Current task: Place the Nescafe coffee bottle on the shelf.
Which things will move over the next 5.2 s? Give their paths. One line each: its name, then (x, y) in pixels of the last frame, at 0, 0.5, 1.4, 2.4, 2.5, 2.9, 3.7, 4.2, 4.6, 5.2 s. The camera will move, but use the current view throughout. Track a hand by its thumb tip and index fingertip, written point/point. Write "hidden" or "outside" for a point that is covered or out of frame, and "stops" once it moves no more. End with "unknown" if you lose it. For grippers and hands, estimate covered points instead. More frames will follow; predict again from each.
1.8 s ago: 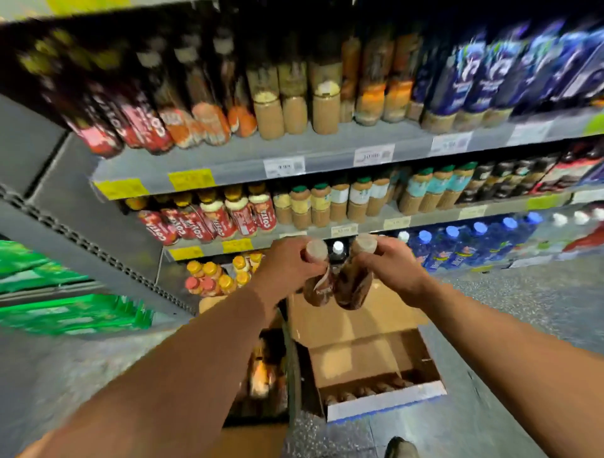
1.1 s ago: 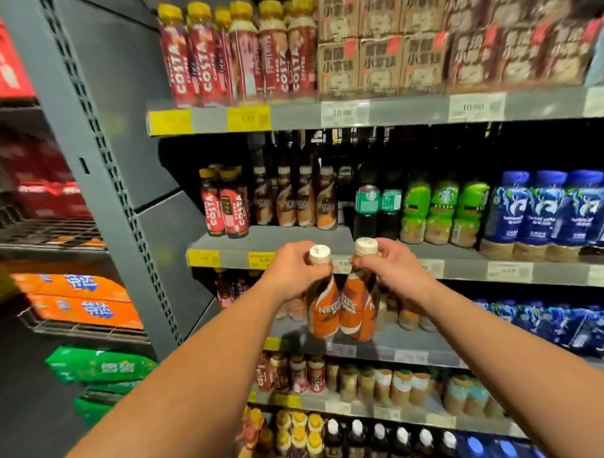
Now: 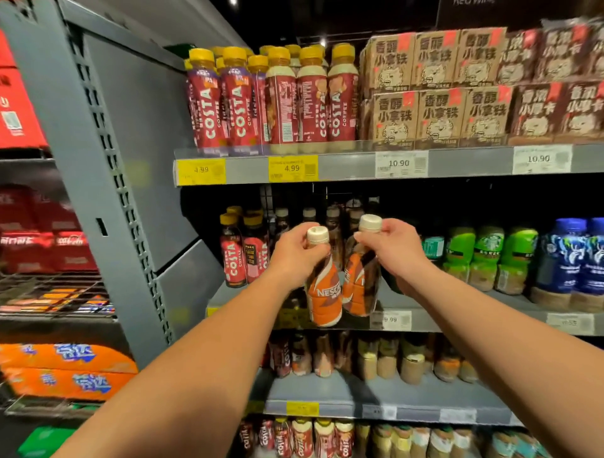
orange Nescafe coffee bottle: (323, 283) (304, 267) (299, 264) (295, 256) (295, 255) (291, 253) (287, 250) stops
orange Nescafe coffee bottle: (361, 272) (347, 260) (325, 258) (317, 252) (316, 251) (316, 251) stops
left hand: (327, 244)/(327, 228) (307, 234)/(297, 215) (308, 243)/(293, 235) (295, 238)/(282, 236) (296, 245)/(283, 239) (295, 272)/(280, 254) (283, 271)/(275, 260) (278, 267)/(282, 259) (284, 268)/(281, 264) (359, 418)/(353, 416)
right hand: (354, 232)/(362, 227) (342, 226)/(350, 221) (319, 272)/(327, 253) (312, 268)/(323, 258) (312, 268)/(323, 258) (315, 267)/(321, 260) (309, 267)/(319, 259) (327, 267)/(327, 269) (334, 269)/(341, 276) outside

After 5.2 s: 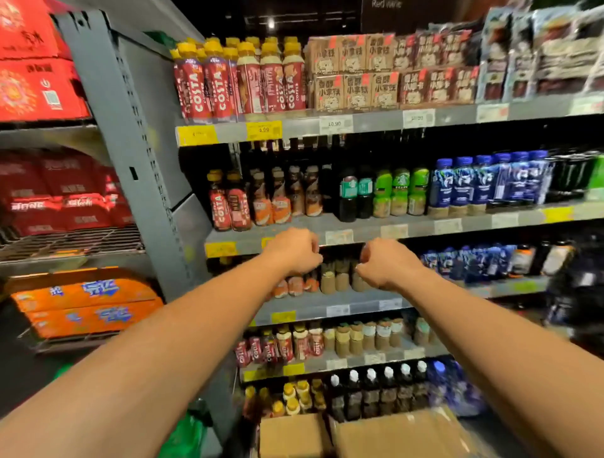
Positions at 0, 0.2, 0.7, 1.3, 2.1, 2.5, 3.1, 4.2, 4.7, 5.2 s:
orange Nescafe coffee bottle: hidden hidden hidden hidden hidden hidden hidden outside (417, 418) (380, 296)
orange Nescafe coffee bottle: hidden hidden hidden hidden hidden hidden hidden outside (447, 407) (420, 278)
left hand: (317, 255)/(314, 256) (335, 303)/(334, 302) (373, 375)/(366, 363) (376, 431)/(374, 427) (399, 429)/(397, 425) outside/(405, 452) outside outside (429, 411)/(419, 398) (395, 278)/(381, 274)
right hand: (360, 264)/(369, 269) (380, 309)/(393, 318) (429, 377)/(429, 374) (434, 439)/(436, 445) (437, 456)/(437, 454) outside outside outside (440, 399)/(450, 397) (409, 259)/(421, 260)

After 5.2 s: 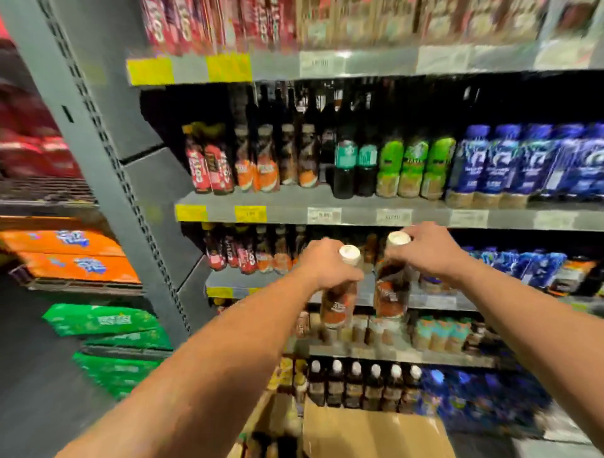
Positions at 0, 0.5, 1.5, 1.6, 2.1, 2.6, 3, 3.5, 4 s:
orange Nescafe coffee bottle: (340, 294) (306, 235) (274, 165) (276, 161) (283, 170) (284, 166) stops
orange Nescafe coffee bottle: (393, 280) (349, 224) (305, 157) (304, 157) (301, 163) (304, 162) stops
left hand: (363, 274)/(347, 267) (325, 200)/(312, 200) (284, 134)/(275, 135) (287, 132)/(278, 133) (292, 145)/(283, 147) (291, 180)/(279, 162) (292, 180)/(275, 170) (290, 177)/(275, 172) (288, 182)/(278, 171)
right hand: (384, 253)/(399, 258) (337, 192)/(352, 196) (302, 131)/(306, 134) (300, 133)/(304, 134) (298, 142)/(301, 144) (298, 170)/(308, 157) (304, 183)/(313, 171) (304, 184)/(312, 177) (305, 184)/(313, 177)

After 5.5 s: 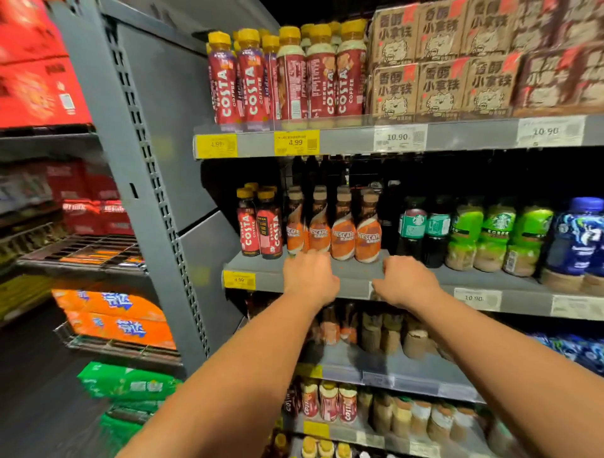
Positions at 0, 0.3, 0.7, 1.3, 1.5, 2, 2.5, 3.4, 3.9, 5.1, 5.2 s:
orange Nescafe coffee bottle: hidden hidden hidden hidden hidden hidden hidden outside outside (415, 449) (390, 429)
orange Nescafe coffee bottle: hidden hidden hidden hidden hidden hidden hidden outside outside (489, 442) (465, 429)
left hand: (331, 271)/(323, 262) (343, 338)/(334, 327) outside/(385, 433) outside outside outside outside outside outside (445, 406)/(425, 395) (420, 385)/(405, 375)
right hand: (378, 278)/(387, 275) (404, 344)/(419, 349) outside outside outside outside outside outside outside (480, 381)/(503, 397) (454, 361)/(484, 382)

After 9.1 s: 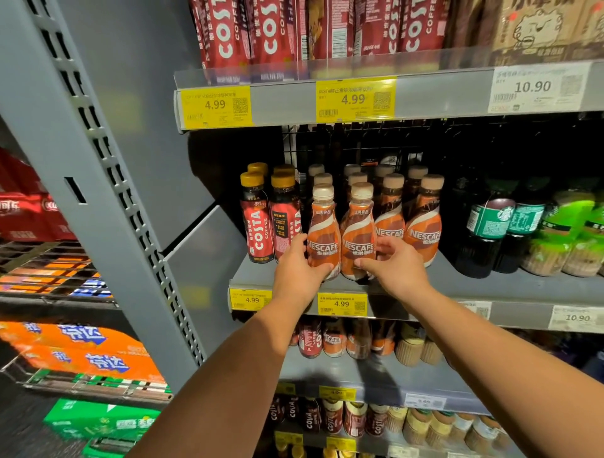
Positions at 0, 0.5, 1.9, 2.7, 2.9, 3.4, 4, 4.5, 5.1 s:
left hand: (333, 264)/(317, 237) (340, 282)/(332, 280) outside outside outside outside outside outside outside
right hand: (355, 260)/(367, 242) (401, 283)/(415, 280) outside outside outside outside outside outside outside

